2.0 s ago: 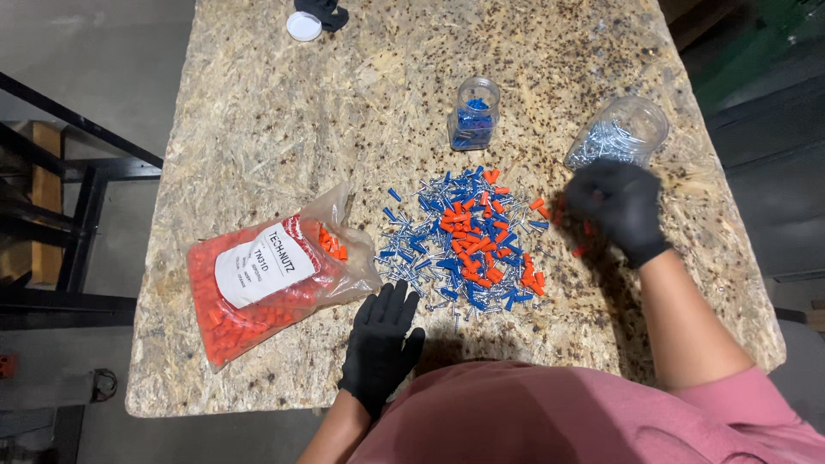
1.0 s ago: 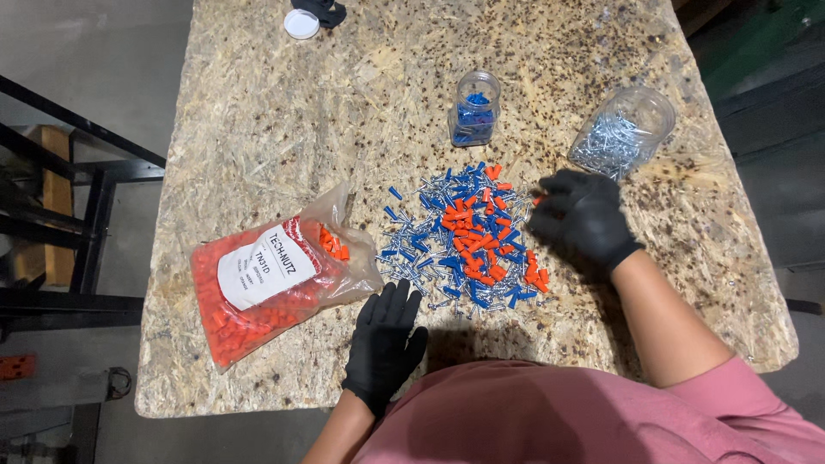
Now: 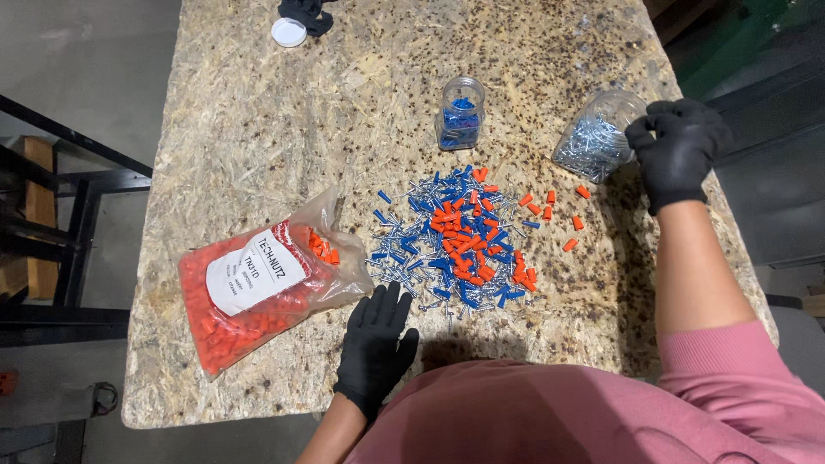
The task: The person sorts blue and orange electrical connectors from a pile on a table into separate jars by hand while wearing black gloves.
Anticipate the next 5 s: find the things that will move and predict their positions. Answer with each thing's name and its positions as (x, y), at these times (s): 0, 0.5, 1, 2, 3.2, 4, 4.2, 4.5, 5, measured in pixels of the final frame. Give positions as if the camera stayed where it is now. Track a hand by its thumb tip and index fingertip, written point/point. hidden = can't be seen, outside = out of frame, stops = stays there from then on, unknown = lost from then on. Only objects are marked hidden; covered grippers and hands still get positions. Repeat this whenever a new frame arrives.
right hand: (643, 126)/(638, 126) (519, 234)/(524, 237) (587, 159)/(585, 159) (514, 210)/(506, 205) (613, 136)/(601, 135) (510, 188)/(501, 180) (512, 198)/(502, 187) (521, 189)/(521, 192) (522, 197)/(518, 205)

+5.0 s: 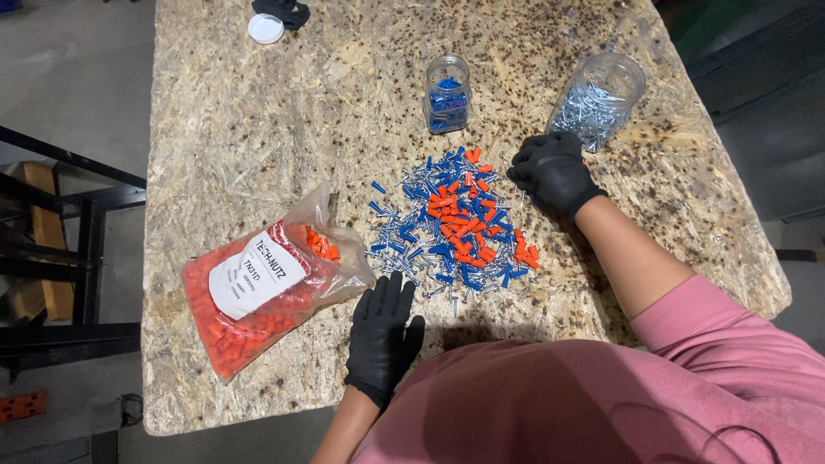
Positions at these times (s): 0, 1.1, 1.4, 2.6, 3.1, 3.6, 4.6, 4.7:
orange wire connector: (570, 218) (570, 218) (570, 218) (570, 218) (570, 218) (570, 218) (561, 200) (556, 201)
right hand: (516, 175)/(513, 183) (497, 167)/(496, 172) (506, 167)/(508, 183) (511, 189)/(508, 178) (598, 81)/(603, 93) (582, 127)/(585, 117) (564, 213)/(596, 169) (580, 203)/(614, 165)

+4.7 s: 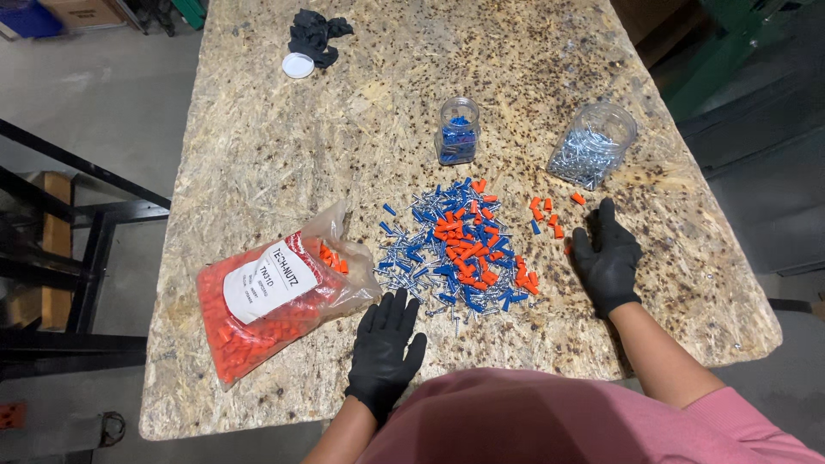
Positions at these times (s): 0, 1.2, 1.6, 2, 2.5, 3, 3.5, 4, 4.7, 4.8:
left hand: (421, 337)/(416, 299) (443, 299)/(445, 285) (464, 279)/(471, 263) (466, 273)/(469, 253) (362, 244)/(365, 230) (327, 245)/(332, 240) (427, 246)/(430, 246) (440, 229)/(441, 213) (322, 225)/(312, 206) (326, 213)/(326, 201)
right hand: (577, 232)/(608, 199) (595, 253)/(596, 246) (581, 277)/(583, 263) stops

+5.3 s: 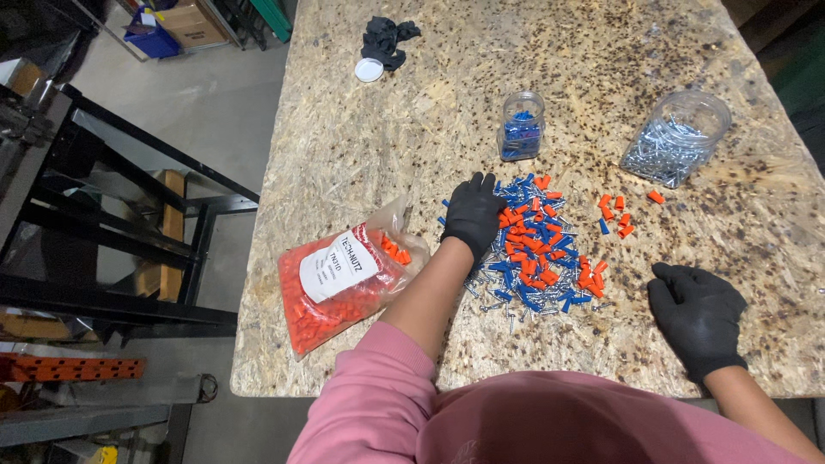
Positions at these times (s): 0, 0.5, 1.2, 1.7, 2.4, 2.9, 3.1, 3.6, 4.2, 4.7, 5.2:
orange wire connector: hidden hidden (437, 203) (454, 195) hidden hidden hidden hidden hidden hidden hidden
left hand: (498, 212)/(506, 205) (505, 222)/(503, 206) (406, 209)/(398, 210) (437, 197)/(443, 199) (399, 221)/(400, 224) (517, 239)/(523, 230) (515, 236)/(513, 217) (527, 232)/(519, 212) (413, 254)/(402, 245) (506, 265)/(510, 252) (526, 266)/(525, 251)

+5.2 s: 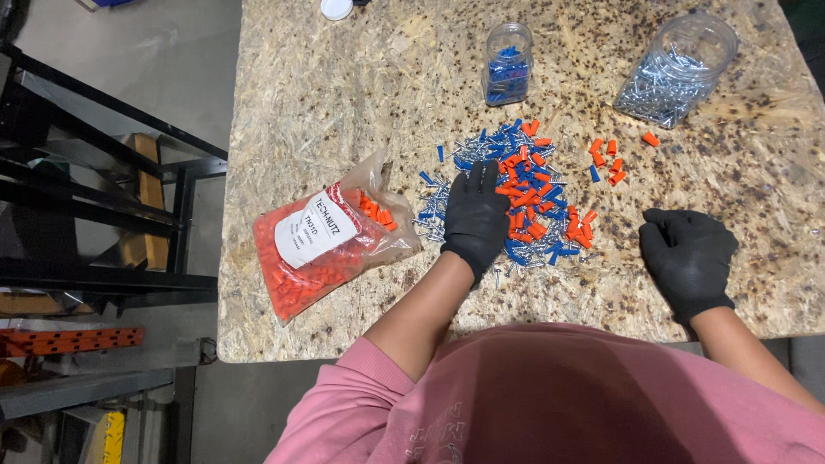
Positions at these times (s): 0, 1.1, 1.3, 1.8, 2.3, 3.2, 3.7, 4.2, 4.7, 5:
left hand: (509, 218)/(509, 203) (391, 219)/(389, 208) (393, 214)/(376, 190) (387, 215)/(385, 221) (395, 226)/(386, 184) (474, 206)/(490, 194) (490, 220)/(485, 208) (491, 222)/(488, 205) (373, 197)/(374, 196) (477, 209)/(477, 202)

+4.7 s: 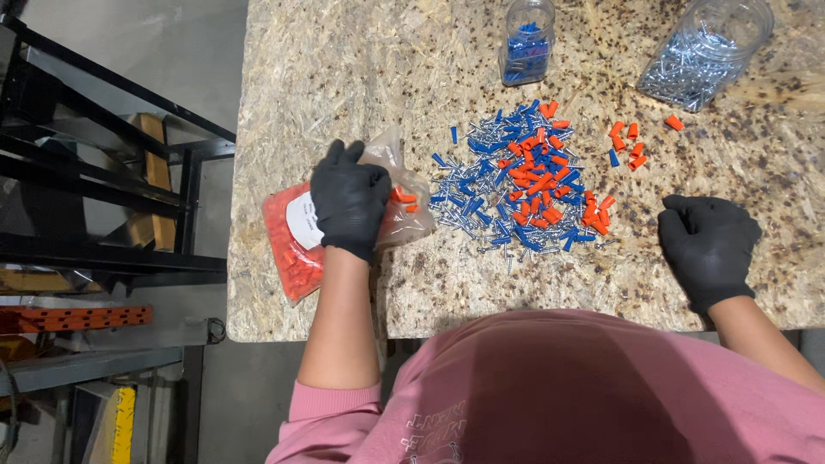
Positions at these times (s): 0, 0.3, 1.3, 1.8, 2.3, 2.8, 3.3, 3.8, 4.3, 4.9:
left hand: (384, 177)/(385, 176) (491, 192)/(491, 184) (393, 191)/(386, 180) (531, 225)/(530, 215) (506, 211)/(520, 208) (519, 205)/(506, 190) (522, 195)/(510, 189) (525, 198)/(511, 167) (407, 189)/(384, 185) (521, 179)/(529, 171)

